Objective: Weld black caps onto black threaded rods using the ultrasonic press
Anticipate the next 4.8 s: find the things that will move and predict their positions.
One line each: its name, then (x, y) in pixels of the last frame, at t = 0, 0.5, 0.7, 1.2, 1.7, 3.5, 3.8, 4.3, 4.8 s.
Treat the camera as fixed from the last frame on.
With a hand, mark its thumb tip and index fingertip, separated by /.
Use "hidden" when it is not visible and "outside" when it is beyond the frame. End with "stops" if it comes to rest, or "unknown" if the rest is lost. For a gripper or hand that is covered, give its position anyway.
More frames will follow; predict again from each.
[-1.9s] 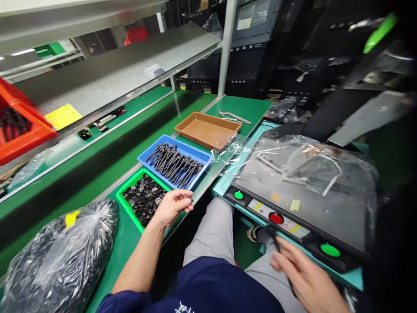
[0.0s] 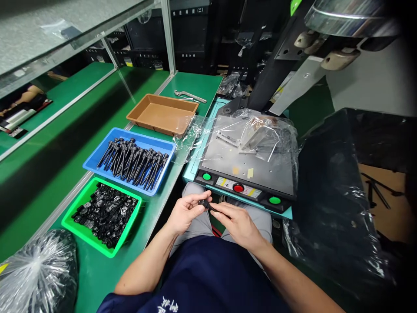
black threaded rod: (216, 213) (228, 215) (250, 233) (284, 206) (317, 167) (278, 121) (279, 121) (278, 123) (275, 125)
black round cap: (205, 203) (219, 202) (238, 203) (269, 177) (313, 144) (271, 116) stops
clear plastic film: (246, 143) (246, 143) (246, 143) (245, 144) (255, 137) (246, 139) (246, 140) (245, 139) (248, 141)
left hand: (206, 208)/(207, 195) (221, 208)/(225, 192) (237, 212)/(242, 194) (240, 155)/(242, 158) unknown
right hand: (216, 211)/(206, 204) (223, 212)/(216, 202) (240, 203)/(227, 196) (272, 174)/(268, 167) (315, 143)/(310, 136) (269, 117)/(268, 113) (268, 117)/(269, 115) (275, 120)/(281, 112) (293, 129)/(299, 121)

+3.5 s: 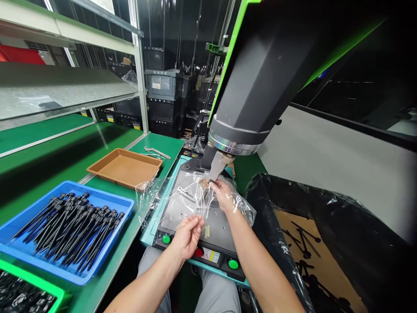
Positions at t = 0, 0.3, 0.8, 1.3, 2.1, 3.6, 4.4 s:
left hand: (198, 219)/(195, 216) (197, 219)/(194, 217) (196, 219)/(193, 217) (198, 222)/(193, 220) (195, 224)/(192, 222) (182, 233)/(179, 232) (167, 238)/(164, 246)
right hand: (210, 183)/(210, 179) (209, 183)/(210, 180) (214, 186)/(219, 179) (228, 192)/(232, 185) (226, 216)/(228, 211) (240, 242)/(241, 242) (235, 262)/(244, 260)

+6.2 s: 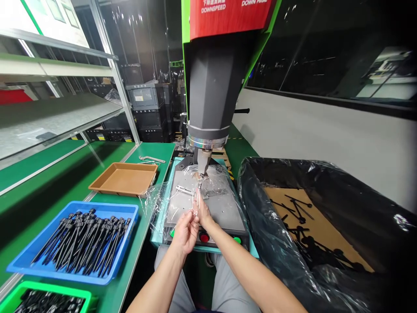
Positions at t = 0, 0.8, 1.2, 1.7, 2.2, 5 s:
black threaded rod: (201, 184) (204, 181) (200, 242) (194, 243) (180, 248) hidden
black round cap: (202, 177) (202, 174) (201, 226) (194, 237) (179, 239) hidden
left hand: (192, 212)/(191, 210) (189, 204)/(189, 204) (189, 207)/(189, 208) (195, 252)/(195, 245) (185, 258)/(188, 256) outside

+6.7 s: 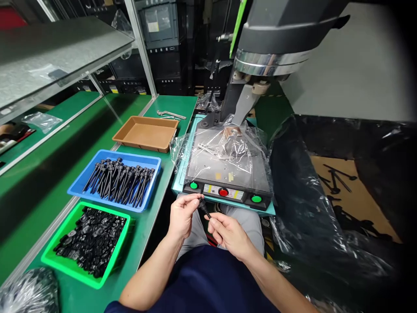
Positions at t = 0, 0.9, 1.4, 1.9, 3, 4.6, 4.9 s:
black threaded rod: (208, 214) (210, 213) (218, 220) (240, 210) (244, 147) (235, 137) (234, 137)
black round cap: (201, 201) (205, 201) (212, 202) (238, 186) (249, 138) (239, 126) (240, 125)
left hand: (198, 201)/(197, 197) (201, 203)/(202, 200) (211, 207)/(210, 201) (224, 183)/(221, 179) (221, 170)/(214, 167) (211, 171)/(197, 162) (206, 170)/(187, 161)
right hand: (210, 218)/(208, 228) (214, 218)/(211, 225) (216, 215)/(211, 218) (232, 187)/(228, 185) (240, 144)/(239, 140) (237, 138)/(240, 129) (237, 143)/(243, 134)

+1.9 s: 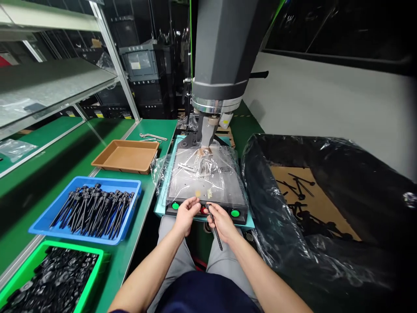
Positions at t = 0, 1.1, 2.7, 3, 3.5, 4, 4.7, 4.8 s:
black threaded rod: (216, 229) (213, 168) (207, 159) (206, 159) (204, 162) stops
black round cap: (208, 205) (213, 161) (206, 150) stops
clear plastic film: (203, 171) (199, 171) (193, 170) (193, 172) (194, 173) (197, 173) (200, 174) (201, 173)
left hand: (199, 203)/(197, 199) (194, 191)/(189, 188) (186, 192)/(175, 183) (182, 191)/(166, 183) (182, 193)/(169, 185) (182, 195)/(168, 187) (181, 205)/(177, 202) (178, 209)/(175, 206)
right hand: (207, 205)/(205, 203) (210, 165)/(211, 161) (208, 159)/(211, 150) (209, 164)/(215, 154) (210, 178)/(209, 168) (213, 199)/(208, 190) (223, 208)/(217, 203) (230, 212)/(225, 207)

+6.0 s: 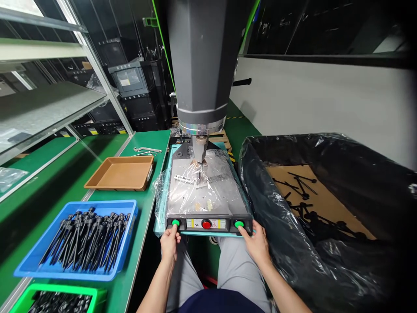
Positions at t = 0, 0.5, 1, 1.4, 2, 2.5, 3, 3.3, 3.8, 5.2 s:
black threaded rod: (199, 174) (199, 174) (199, 174) (199, 174) (202, 168) (205, 204) (195, 255) (192, 249) (189, 255) (184, 251)
black round cap: (199, 164) (199, 164) (199, 164) (199, 164) (200, 160) (206, 194) (197, 229) (192, 231) (187, 231) (183, 237)
left hand: (177, 225)/(176, 233) (185, 220)/(187, 218) (183, 214)/(183, 211) (183, 215)/(184, 214) (182, 209)/(182, 208) (183, 206)/(183, 204) (190, 245)/(196, 245) (193, 255)/(192, 249) (188, 254)/(190, 249) (187, 258)/(186, 256)
right hand: (240, 226)/(249, 219) (244, 229)/(250, 223) (199, 222)/(194, 213) (201, 182)/(205, 170) (198, 162)/(198, 158) (203, 195)/(202, 198) (199, 231)/(195, 227) (193, 235)/(190, 226) (185, 243)/(185, 233) (172, 240)/(177, 234)

